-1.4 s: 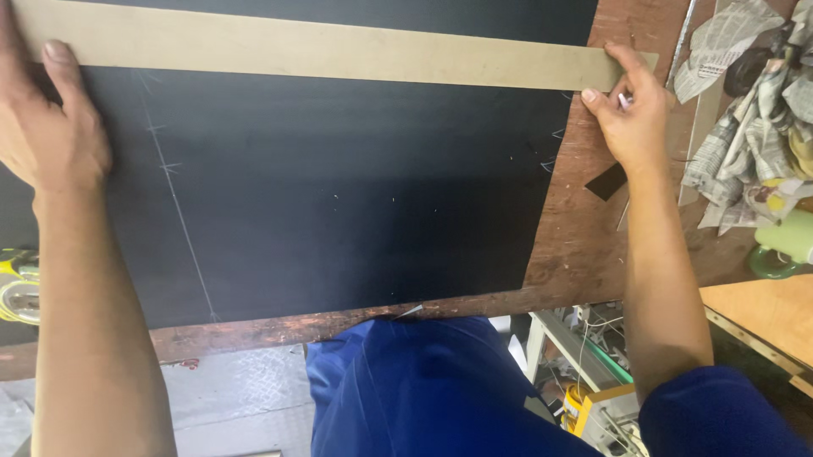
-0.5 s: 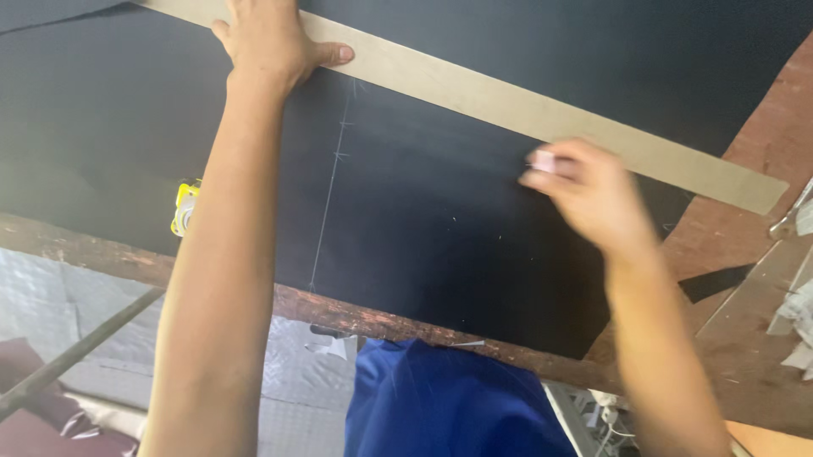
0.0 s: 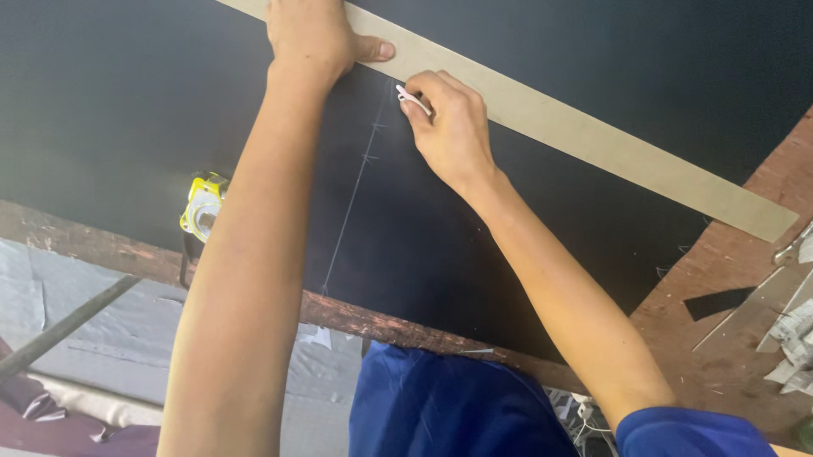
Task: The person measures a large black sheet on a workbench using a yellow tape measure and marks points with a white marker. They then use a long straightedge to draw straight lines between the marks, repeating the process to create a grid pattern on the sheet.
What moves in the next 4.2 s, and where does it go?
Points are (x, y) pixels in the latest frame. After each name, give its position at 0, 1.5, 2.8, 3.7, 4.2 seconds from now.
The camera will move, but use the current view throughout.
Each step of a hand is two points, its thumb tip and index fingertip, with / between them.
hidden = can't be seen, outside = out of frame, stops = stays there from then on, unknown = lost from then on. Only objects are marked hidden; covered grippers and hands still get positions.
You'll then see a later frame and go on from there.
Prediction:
long beige straightedge: (470, 84) (476, 75) (461, 70) (395, 126) (392, 109)
white marker: (413, 100) (763, 239) hidden hidden hidden
right hand: (404, 104)/(408, 93) (751, 245)/(761, 226) (619, 196)/(646, 161) (623, 230)/(658, 203) (630, 231)/(669, 202)

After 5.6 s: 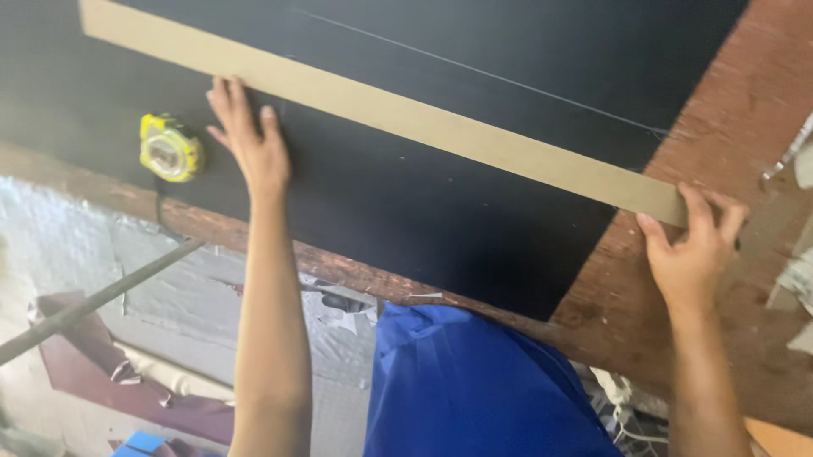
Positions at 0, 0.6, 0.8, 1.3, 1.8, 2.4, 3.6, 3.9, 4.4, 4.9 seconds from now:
long beige straightedge: (362, 104) (358, 102) (354, 105) (395, 109) (386, 103) (343, 121) (361, 105) (358, 109) (366, 119) (344, 123)
white marker: hidden hidden hidden hidden hidden (400, 107) (634, 194) (643, 198) (655, 203) (662, 200)
left hand: (272, 106)/(235, 74) (275, 104)/(240, 77) (265, 108)/(237, 74) (278, 93)/(215, 63) (288, 104)/(221, 58) (308, 120)/(244, 85) (305, 114)/(242, 58) (306, 105)/(265, 55) (311, 121)/(250, 69) (324, 124)/(258, 92)
right hand: (645, 222)/(683, 199) (646, 223)/(685, 201) (642, 221)/(681, 199) (631, 215)/(673, 189) (668, 207)/(701, 183) (401, 119)/(399, 109) (637, 196)/(634, 190) (657, 186)/(651, 161) (608, 226)/(637, 200) (612, 233)/(644, 203)

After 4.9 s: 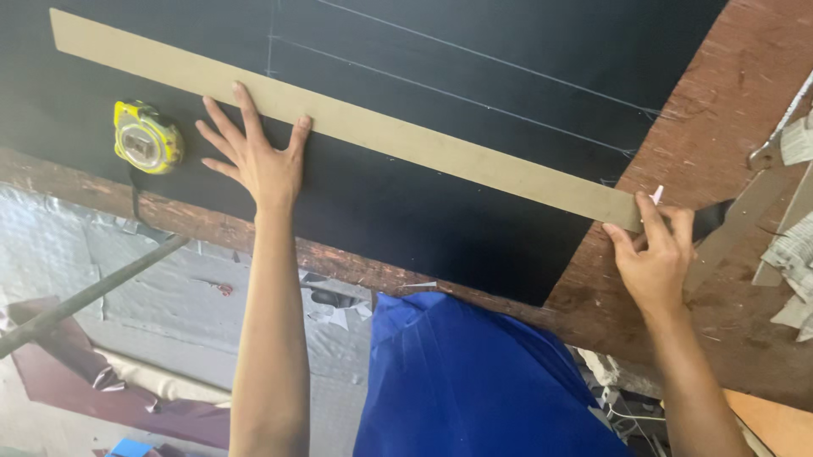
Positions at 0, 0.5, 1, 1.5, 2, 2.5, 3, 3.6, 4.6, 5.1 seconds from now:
long beige straightedge: (337, 119) (323, 112) (342, 121) (360, 111) (368, 111) (362, 112) (351, 118) (321, 108) (336, 118) (336, 112)
white marker: (657, 196) (651, 196) (658, 191) (654, 202) (660, 201) (655, 199) (663, 189) (662, 196) (320, 96) (623, 201)
left hand: (313, 119)/(240, 85) (311, 118)/(238, 80) (314, 122)/(240, 87) (311, 110)/(253, 40) (315, 109)/(258, 42) (309, 110)/(250, 44) (311, 120)/(237, 73) (306, 110)/(241, 76) (329, 132)/(251, 92) (310, 132)/(235, 78)
right hand: (607, 228)/(639, 199) (605, 228)/(636, 199) (611, 224)/(641, 195) (607, 227)/(639, 201) (609, 226)/(643, 200) (607, 226)/(638, 200) (614, 219)/(644, 194) (621, 221)/(647, 195) (343, 103)/(339, 100) (632, 204)/(626, 197)

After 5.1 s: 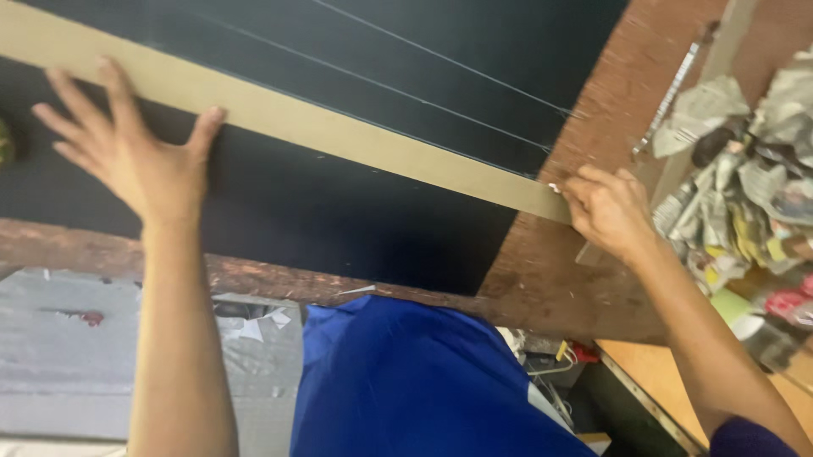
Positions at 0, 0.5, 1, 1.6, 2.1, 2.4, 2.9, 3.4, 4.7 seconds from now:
long beige straightedge: (248, 107) (270, 139) (308, 248) (514, 272) (702, 246) (804, 437) stops
white marker: (555, 189) (564, 176) (535, 251) (606, 262) (656, 216) (689, 186) (578, 244) hidden (570, 320)
left hand: (218, 130)/(103, 63) (284, 176)/(222, 138) (312, 238)/(274, 207) (335, 334)/(319, 308) (292, 341)/(289, 324) (112, 332)/(100, 321) outside outside outside
right hand: (563, 192)/(557, 186) (537, 213)/(548, 185) (513, 280)/(529, 266) (587, 272)/(601, 270) (735, 127)/(751, 119) (635, 196)/(647, 193) (521, 231)/(549, 237) (552, 225)/(570, 222) (553, 308)/(557, 314)

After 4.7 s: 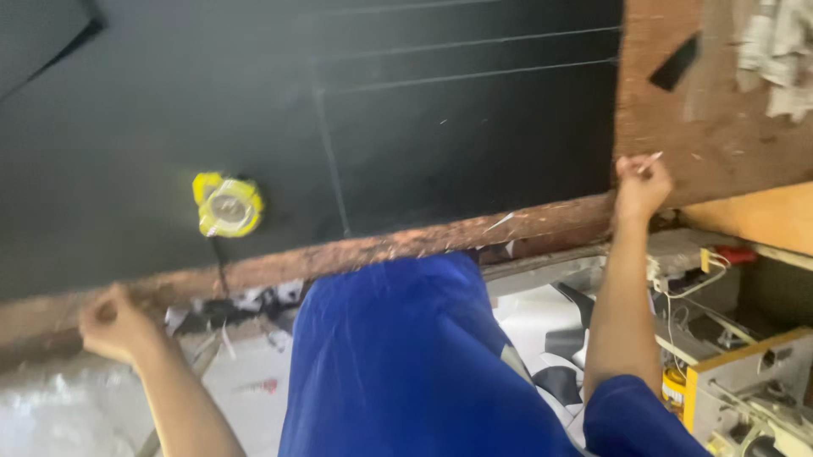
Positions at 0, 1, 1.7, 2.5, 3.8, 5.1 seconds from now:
white marker: (649, 163) (538, 167) (462, 230) (417, 247) hidden hidden
yellow tape measure: (229, 207) (224, 230) (394, 309) (358, 331) (303, 192) (304, 188)
left hand: (125, 280)/(121, 283) (208, 242)/(205, 210) (429, 313)/(406, 268) (386, 341)/(367, 299) (338, 187)/(333, 152) (336, 183)/(330, 148)
right hand: (624, 163)/(632, 165) (536, 182)/(539, 152) (451, 232)/(440, 237) (407, 256)/(392, 250) (451, 115)/(481, 66) (445, 76)/(478, 21)

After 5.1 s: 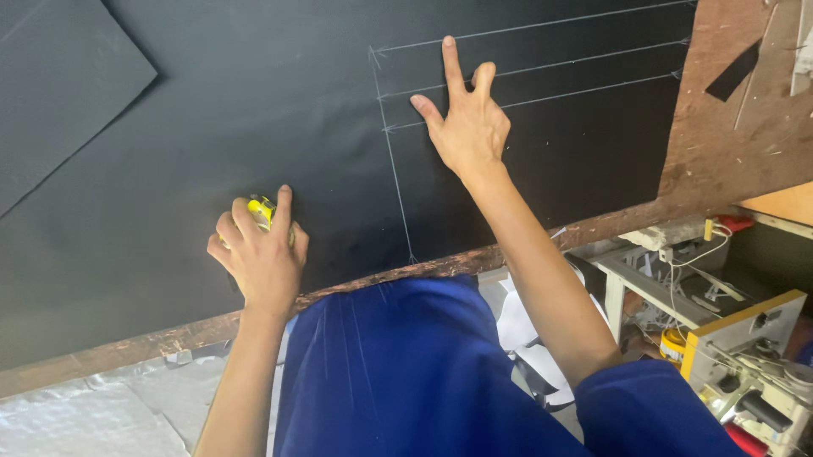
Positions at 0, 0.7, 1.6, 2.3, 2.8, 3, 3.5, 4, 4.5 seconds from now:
yellow tape measure: (266, 216) (258, 217) (405, 351) (285, 370) (274, 368) (276, 361) (250, 362) (239, 355) (231, 345)
black sheet offcut: (61, 86) (61, 86) (61, 86) hidden hidden hidden (134, 80) hidden hidden
left hand: (292, 224)/(283, 189) (292, 223)/(282, 189) (421, 364)/(390, 303) (299, 358)/(274, 337) (284, 358)/(258, 337) (282, 353)/(255, 331) (252, 346)/(226, 326) (254, 349)/(240, 318) (250, 331)/(239, 293)
right hand: (415, 101)/(453, 39) (410, 228)/(418, 191) (398, 320)/(394, 312) (171, 146)/(162, 136) (263, 216)/(255, 207) (298, 247)/(290, 244) (252, 65)/(275, 51) (164, 1)/outside (392, 241)/(395, 225)

